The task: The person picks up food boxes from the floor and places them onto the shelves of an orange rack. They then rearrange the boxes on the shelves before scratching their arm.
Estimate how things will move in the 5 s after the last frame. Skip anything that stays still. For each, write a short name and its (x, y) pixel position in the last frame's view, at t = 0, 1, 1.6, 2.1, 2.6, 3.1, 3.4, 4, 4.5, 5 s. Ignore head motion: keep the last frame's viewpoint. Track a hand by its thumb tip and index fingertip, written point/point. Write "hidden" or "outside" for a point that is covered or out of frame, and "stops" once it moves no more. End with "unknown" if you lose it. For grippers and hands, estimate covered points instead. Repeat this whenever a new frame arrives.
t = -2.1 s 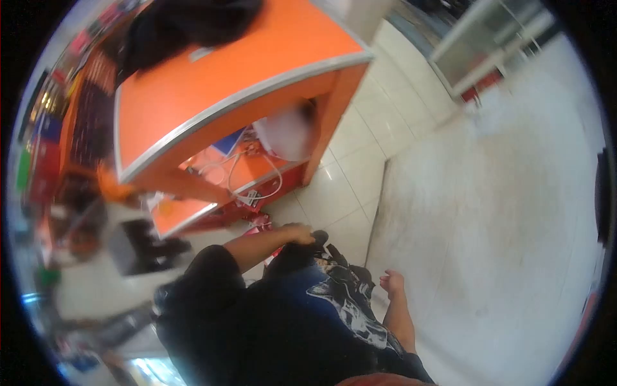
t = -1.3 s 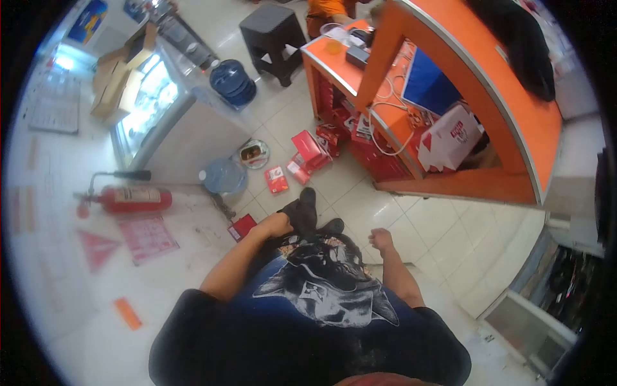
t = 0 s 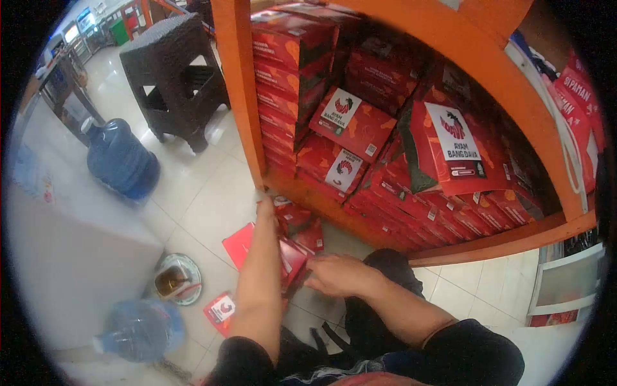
red chicken takeaway box: (294, 217) (300, 217) (288, 195) (333, 156) (328, 151) (340, 147) (338, 153) stops
left hand: (269, 183)/(269, 196) (290, 206)/(279, 207) (266, 194)/(268, 173) (318, 155)/(295, 151) (311, 154)/(293, 149) (348, 157)/(312, 152) (367, 181)/(321, 148) (432, 165)/(411, 118) (418, 272)/(407, 240) (329, 195)/(302, 192)
right hand: (308, 284)/(314, 273) (322, 284)/(329, 273) (310, 285)/(317, 275) (318, 282)/(322, 272) (324, 269)/(326, 259) (349, 231)/(350, 235) (353, 273)/(357, 277) (374, 321)/(375, 320) (339, 324)/(342, 323) (339, 330)/(345, 324)

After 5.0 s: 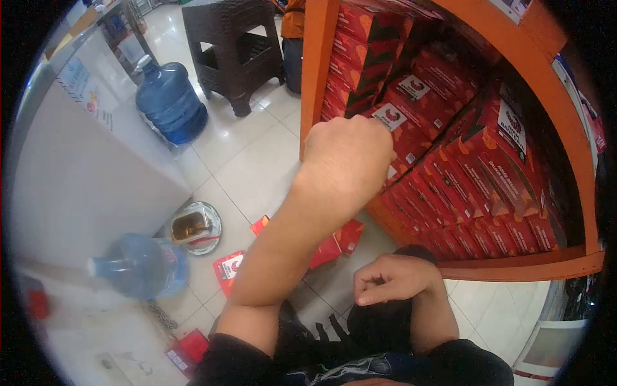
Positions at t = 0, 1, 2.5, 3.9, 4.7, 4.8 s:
red chicken takeaway box: (326, 251) (317, 240) (394, 118) (402, 126) stops
red chicken takeaway box: (349, 234) (349, 234) (349, 234) (352, 201) (426, 94) (430, 93)
left hand: (389, 157)/(363, 150) (325, 225)/(290, 208) (398, 131)/(362, 122) (326, 219)/(363, 170) (423, 87)/(386, 77) (426, 90)/(395, 83)
right hand: (359, 303)/(365, 301) (344, 296)/(362, 292) (418, 184)/(422, 180) (376, 191)/(373, 181) (361, 215)/(356, 214) (360, 219)/(357, 217)

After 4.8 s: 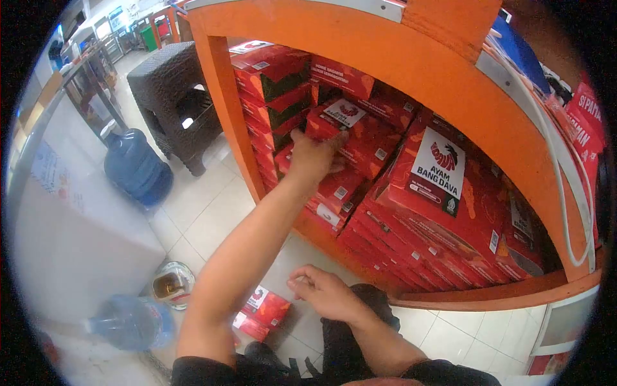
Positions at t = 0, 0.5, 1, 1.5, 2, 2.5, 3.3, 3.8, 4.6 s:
red chicken takeaway box: (268, 306) (268, 306) (268, 306) (268, 280) (288, 231) (323, 160) (329, 147) stops
red chicken takeaway box: (251, 326) (251, 326) (251, 326) (251, 326) (251, 326) (251, 326) (259, 306) (268, 262) (326, 141)
left hand: (345, 134)/(315, 132) (330, 137)/(325, 131) (252, 318)/(261, 283) (258, 296)/(265, 260) (253, 274)/(224, 239) (305, 168)/(283, 155) (252, 304)/(260, 289) (255, 288)/(256, 253) (297, 139)/(295, 144)
right hand: (290, 283)/(294, 278) (297, 293)/(301, 283) (288, 306)/(293, 293) (297, 269)/(324, 240) (328, 249)/(325, 237) (309, 263)/(302, 263) (296, 301)/(304, 287) (298, 268)/(307, 247) (338, 252)/(314, 252)

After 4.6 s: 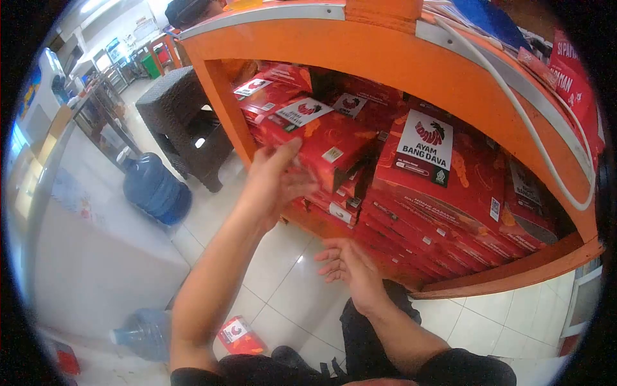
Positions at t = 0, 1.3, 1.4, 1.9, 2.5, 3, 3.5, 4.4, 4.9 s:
red chicken takeaway box: (318, 137) hidden hidden (362, 93) stops
red chicken takeaway box: (241, 338) (241, 338) (241, 338) (242, 330) (277, 260) (322, 138) (334, 126) (324, 132) (324, 132)
left hand: (293, 139)/(295, 145) (229, 318)/(209, 303) (240, 331)/(213, 316) (247, 325)/(214, 317) (253, 269)/(253, 238) (300, 147)/(289, 150) (317, 132)/(274, 132) (280, 175)/(256, 174) (229, 371)/(212, 373)
right hand: (347, 241)/(325, 245) (337, 257)/(327, 256) (326, 259)/(319, 258) (299, 289)/(304, 280) (313, 266)/(311, 235) (326, 255)/(308, 260) (332, 253)/(313, 261) (320, 271)/(311, 278) (309, 310)/(305, 300)

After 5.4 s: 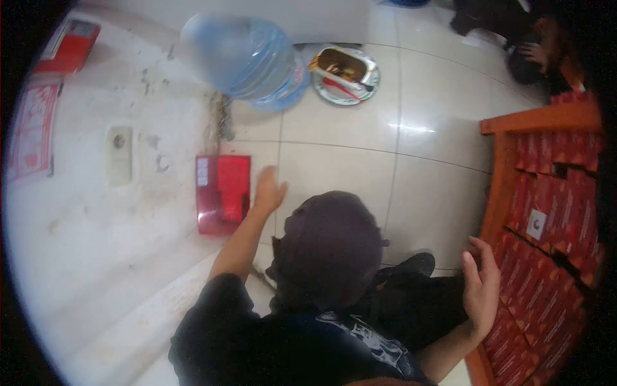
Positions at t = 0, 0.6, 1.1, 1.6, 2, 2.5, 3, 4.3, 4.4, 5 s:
right hand: (468, 255)/(472, 241) (410, 252)/(421, 243) (427, 253)/(435, 242) (432, 257)/(443, 241) (436, 257)/(445, 248) (436, 252)/(445, 246) unknown

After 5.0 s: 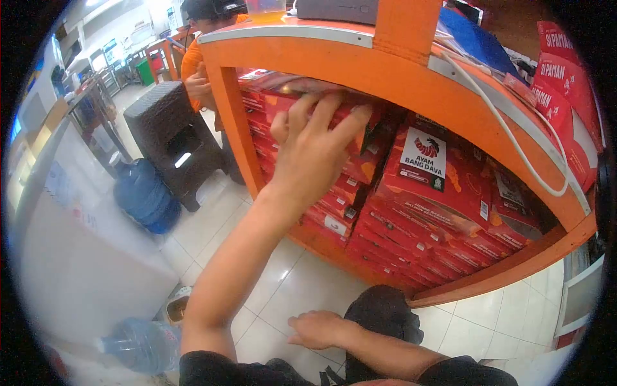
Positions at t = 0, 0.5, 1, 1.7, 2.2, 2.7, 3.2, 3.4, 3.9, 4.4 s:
red chicken takeaway box: (323, 108) (353, 105) (350, 90) (350, 90) (350, 90) (350, 90) hidden hidden hidden hidden
red chicken takeaway box: hidden hidden (252, 124) (325, 132) (325, 115) (315, 118) stops
left hand: (339, 149)/(359, 114) (376, 132)/(386, 100) (235, 150)/(165, 91) (301, 170)/(312, 124) (350, 163)/(302, 117) (343, 186)/(292, 152) (347, 190)/(306, 149) (339, 192)/(299, 151) (317, 205)/(292, 178) (327, 215)/(326, 211)
right hand: (290, 339)/(298, 327) (292, 339)/(299, 327) (292, 341)/(300, 328) (334, 204)/(314, 198) (330, 212)/(323, 199) (308, 243)/(305, 244) (292, 305)/(304, 298) (283, 319)/(294, 307) (279, 318)/(289, 308) (278, 321)/(286, 306)

